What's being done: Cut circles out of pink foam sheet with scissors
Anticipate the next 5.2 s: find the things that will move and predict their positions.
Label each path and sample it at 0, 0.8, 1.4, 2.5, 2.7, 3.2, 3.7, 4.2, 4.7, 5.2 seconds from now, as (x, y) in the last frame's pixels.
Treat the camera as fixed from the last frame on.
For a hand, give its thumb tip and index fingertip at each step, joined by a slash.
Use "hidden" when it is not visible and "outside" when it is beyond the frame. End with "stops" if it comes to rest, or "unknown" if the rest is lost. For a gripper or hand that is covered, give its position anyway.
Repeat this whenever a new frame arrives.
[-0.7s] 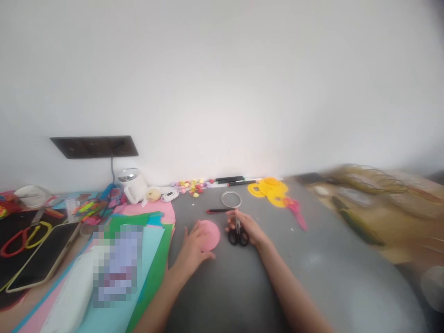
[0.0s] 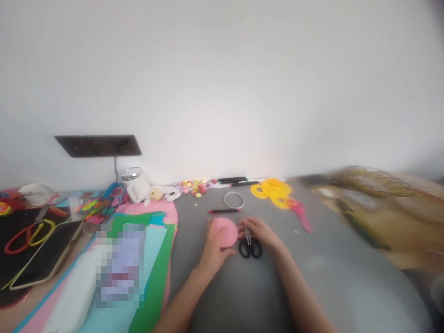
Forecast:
black-handled scissors: (249, 243) (255, 247) (254, 240) (254, 240) (254, 240) (254, 240) (254, 240) (254, 240) (254, 240) (255, 235)
single pink foam circle: hidden hidden (221, 231) (192, 225) (195, 224) (216, 230) (221, 237) (221, 242) (209, 230) (207, 229)
left hand: (231, 251)/(227, 229) (216, 235)/(222, 234) (214, 234)/(219, 233) (192, 228)/(193, 226) (195, 229)/(203, 238) (212, 233)/(212, 247) (213, 234)/(210, 248) (215, 234)/(207, 249) (201, 228)/(204, 240) (199, 228)/(204, 236)
right hand: (242, 220)/(240, 224) (243, 224)/(239, 223) (241, 225)/(238, 226) (242, 224)/(238, 223) (239, 220)/(235, 219) (217, 237)/(223, 242) (223, 229)/(230, 240) (223, 229)/(224, 237) (261, 222)/(259, 228) (259, 242)/(256, 235)

